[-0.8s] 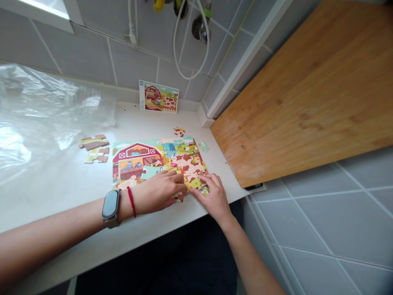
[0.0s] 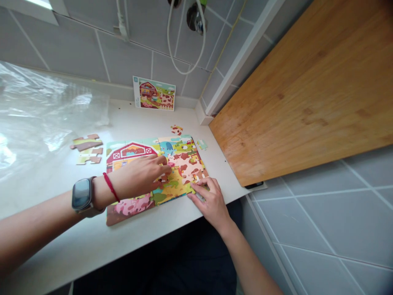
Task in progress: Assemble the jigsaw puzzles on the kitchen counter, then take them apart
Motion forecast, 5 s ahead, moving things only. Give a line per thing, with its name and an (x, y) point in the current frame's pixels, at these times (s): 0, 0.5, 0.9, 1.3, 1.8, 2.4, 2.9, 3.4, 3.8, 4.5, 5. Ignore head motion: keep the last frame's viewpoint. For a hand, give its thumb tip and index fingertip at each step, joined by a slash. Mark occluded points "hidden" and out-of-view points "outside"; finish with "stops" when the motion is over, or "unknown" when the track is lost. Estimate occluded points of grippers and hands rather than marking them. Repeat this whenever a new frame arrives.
pink and green puzzle piece: (190, 188) (188, 191) (190, 188) (188, 188) (187, 192) (187, 192) (188, 190) (188, 189) (188, 188) (186, 173) (180, 172)
left hand: (161, 179)/(168, 176) (182, 190)/(192, 181) (182, 190)/(188, 180) (184, 193)/(184, 186) (179, 194)/(183, 198) (169, 175)/(173, 172) (170, 184)/(177, 181) (176, 190)/(179, 182) (171, 191)/(175, 181) (151, 169)/(156, 170) (155, 171)/(164, 167)
right hand: (190, 194)/(188, 184) (193, 193)/(191, 181) (199, 188)/(196, 178) (201, 189)/(197, 183) (186, 199)/(190, 187) (195, 193)/(191, 187) (188, 199)/(190, 185) (190, 197)/(189, 189) (191, 196)/(189, 188) (189, 179)/(186, 173) (183, 177)/(177, 174)

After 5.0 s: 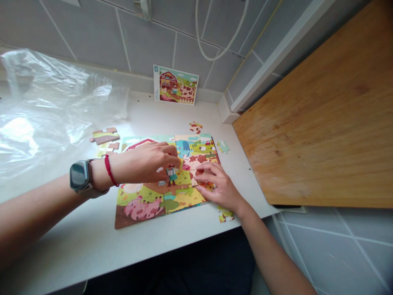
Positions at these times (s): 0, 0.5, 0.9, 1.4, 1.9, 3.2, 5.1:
yellow-green puzzle piece: (225, 215) (225, 215) (225, 215) (225, 215) (225, 215) (225, 215) (213, 162)
left hand: (169, 174)/(179, 171) (178, 176)/(183, 176) (177, 182)/(178, 181) (170, 187)/(183, 176) (168, 188)/(183, 176) (131, 230)/(126, 200) unknown
right hand: (198, 184)/(193, 180) (199, 183)/(193, 181) (199, 182)/(193, 180) (207, 175)/(200, 172) (245, 159)/(240, 161) (249, 197)/(240, 193) (216, 164)/(214, 155)

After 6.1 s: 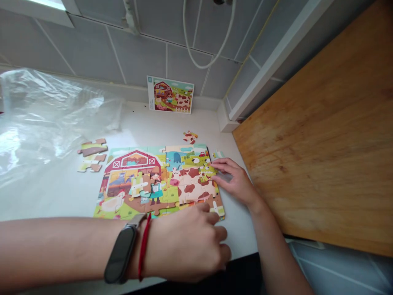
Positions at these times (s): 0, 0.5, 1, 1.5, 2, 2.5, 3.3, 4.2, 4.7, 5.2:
yellow-green puzzle piece: (207, 173) (207, 174) (206, 165) (177, 163) (173, 164) (171, 161) stops
pale blue-green puzzle piece: (217, 155) (217, 155) (217, 155) (217, 155) (217, 155) (217, 155) (217, 155) (218, 156) (203, 145) (173, 149)
left hand: (225, 284)/(215, 272) (187, 214)/(186, 211) (152, 152)/(156, 141) (151, 165)/(157, 162) (160, 167)/(160, 162) (153, 174)/(161, 170) (159, 178)/(157, 176) (148, 161)/(155, 148) (152, 165)/(162, 143) (155, 168)/(164, 148)
right hand: (212, 176)/(208, 165) (212, 173)/(210, 166) (210, 164)/(210, 159) (178, 159)/(179, 154) (176, 165)/(174, 156) (177, 166)/(172, 160) (215, 142)/(212, 138) (217, 162)/(221, 155) (207, 143)/(206, 141) (176, 144)/(172, 143)

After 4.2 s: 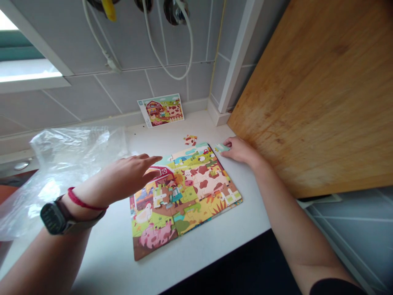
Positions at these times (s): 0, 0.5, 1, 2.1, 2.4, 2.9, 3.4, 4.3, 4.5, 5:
pale blue-green puzzle piece: (221, 148) (203, 143) (178, 155) (176, 158) stops
left hand: (161, 171)/(163, 159) (166, 174)/(168, 153) (169, 176)/(171, 157) (169, 173)/(174, 162) (171, 173)/(174, 162) (172, 174)/(175, 166) unknown
right hand: (222, 154)/(223, 146) (207, 140)/(205, 139) (180, 150)/(177, 150) (179, 156)/(175, 156) (180, 154)/(176, 154) (207, 131)/(205, 132) (203, 136)/(201, 138) stops

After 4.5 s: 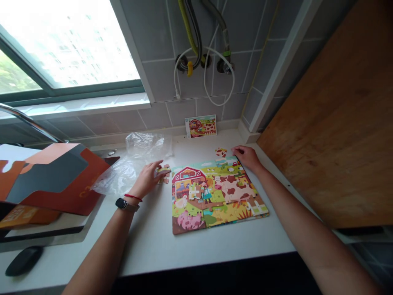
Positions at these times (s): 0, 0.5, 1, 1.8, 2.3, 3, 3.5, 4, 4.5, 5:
cow-spotted puzzle piece: (221, 152) (221, 152) (221, 152) (222, 160) (221, 162) (228, 156) (224, 153) (227, 154) (232, 159) (243, 175)
brown and green striped puzzle piece: (163, 170) (165, 169) (162, 170) (187, 185) (186, 188) (194, 191) (195, 191) (187, 190) (189, 187) (189, 188)
left hand: (164, 172)/(163, 161) (166, 169)/(165, 164) (159, 166)/(166, 168) (183, 180)/(186, 183) (188, 187)/(193, 184) (195, 198)/(200, 184) (195, 199)/(199, 188) (192, 193)/(195, 182) stops
right hand: (233, 150)/(231, 151) (231, 150)/(230, 150) (217, 157)/(223, 150) (223, 157)/(221, 153) (223, 160)/(221, 157) (228, 152)/(226, 146) (225, 155)/(228, 153) (228, 151)/(229, 151) (231, 152)/(230, 153) (241, 171)/(242, 172)

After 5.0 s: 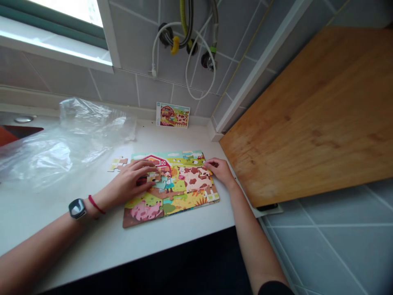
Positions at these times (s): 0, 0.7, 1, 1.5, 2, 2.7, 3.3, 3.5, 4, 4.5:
green puzzle piece with white fence: hidden hidden hidden hidden hidden (149, 179) (158, 194) (193, 187) (198, 197) (196, 201)
left hand: (155, 182)/(160, 172) (155, 182)/(159, 176) (155, 182)/(160, 174) (155, 183)/(160, 175) (156, 188)/(161, 175) (153, 182)/(160, 168) (162, 199)/(167, 177) (163, 200)/(170, 183) (159, 192)/(165, 189) (158, 188)/(161, 183)
right hand: (204, 164)/(205, 165) (202, 177)/(202, 167) (200, 176)/(203, 167) (200, 176)/(203, 166) (203, 173)/(200, 169) (215, 166)/(212, 167) (167, 201)/(162, 195) (197, 191)/(197, 190) (202, 201)/(203, 196) (203, 202)/(202, 193)

